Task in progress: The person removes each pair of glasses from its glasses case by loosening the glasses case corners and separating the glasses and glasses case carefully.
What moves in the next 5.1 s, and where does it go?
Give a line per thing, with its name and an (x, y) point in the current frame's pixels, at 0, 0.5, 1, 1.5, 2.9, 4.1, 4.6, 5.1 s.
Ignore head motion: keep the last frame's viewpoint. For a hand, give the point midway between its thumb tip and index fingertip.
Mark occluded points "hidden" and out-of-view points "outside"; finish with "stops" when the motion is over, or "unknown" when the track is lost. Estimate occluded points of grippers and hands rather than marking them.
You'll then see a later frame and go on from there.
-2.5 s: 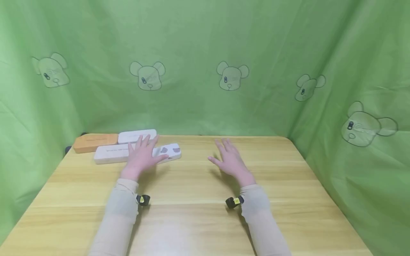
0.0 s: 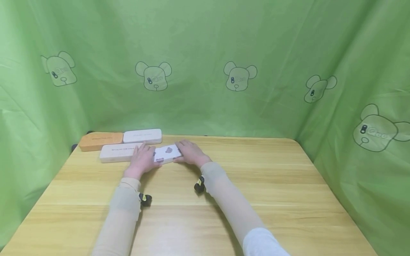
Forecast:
white glasses case with brown bear pattern: (167, 154) (168, 152) (171, 151) (176, 151) (202, 156) (227, 161) (241, 165) (254, 170)
left hand: (169, 155) (170, 152) (174, 150) (178, 151) (203, 157) (228, 160) (241, 163) (253, 169)
right hand: (185, 150) (187, 149) (190, 148) (195, 148) (220, 154) (246, 159) (261, 163) (273, 169)

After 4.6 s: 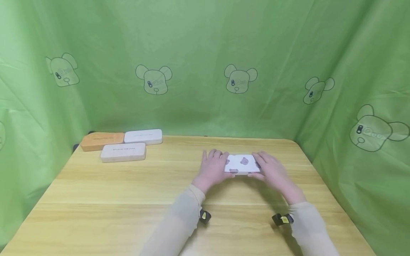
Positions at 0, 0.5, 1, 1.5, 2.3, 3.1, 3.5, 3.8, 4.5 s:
white glasses case with brown bear pattern: (241, 164) (254, 169) (263, 173) (266, 178) stops
left hand: (241, 163) (253, 168) (261, 173) (265, 176) (267, 177) (261, 177) stops
right hand: (260, 163) (272, 168) (279, 173) (283, 177) (284, 178) (282, 178) (274, 177) stops

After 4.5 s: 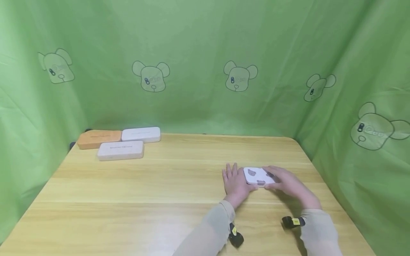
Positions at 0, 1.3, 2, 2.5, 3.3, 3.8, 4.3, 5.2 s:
right hand: (273, 175) (275, 176) (277, 173) (276, 171) (276, 168) (276, 165) (280, 163) (279, 170)

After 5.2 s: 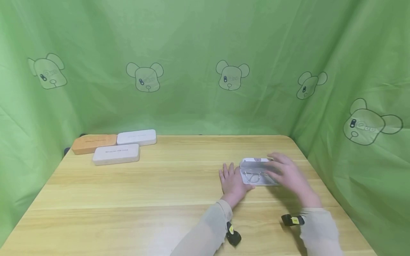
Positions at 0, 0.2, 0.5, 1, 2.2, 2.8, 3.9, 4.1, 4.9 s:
thin gold-framed glasses: (260, 177) (260, 177) (260, 177) (260, 177) (261, 178) (264, 172) (269, 173) (269, 175) (271, 187)
right hand: (274, 168) (273, 170) (272, 171) (271, 173) (273, 174) (277, 171) (284, 172) (285, 174) (285, 183)

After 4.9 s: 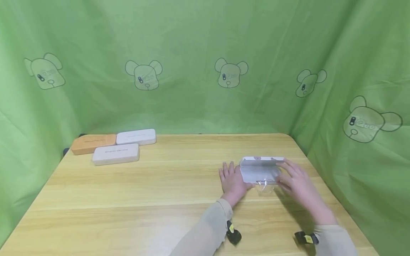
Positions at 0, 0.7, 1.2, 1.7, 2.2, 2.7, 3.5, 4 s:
right hand: (285, 181) (284, 186) (282, 189) (282, 188) (281, 188) (282, 185) (284, 174) (285, 165)

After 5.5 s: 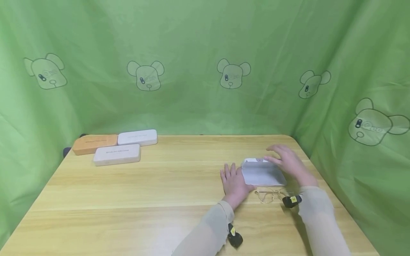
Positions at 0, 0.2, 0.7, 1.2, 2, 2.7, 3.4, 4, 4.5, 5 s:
right hand: (275, 152) (274, 153) (273, 156) (274, 160) (275, 164) (276, 167) (275, 172) (275, 176) stops

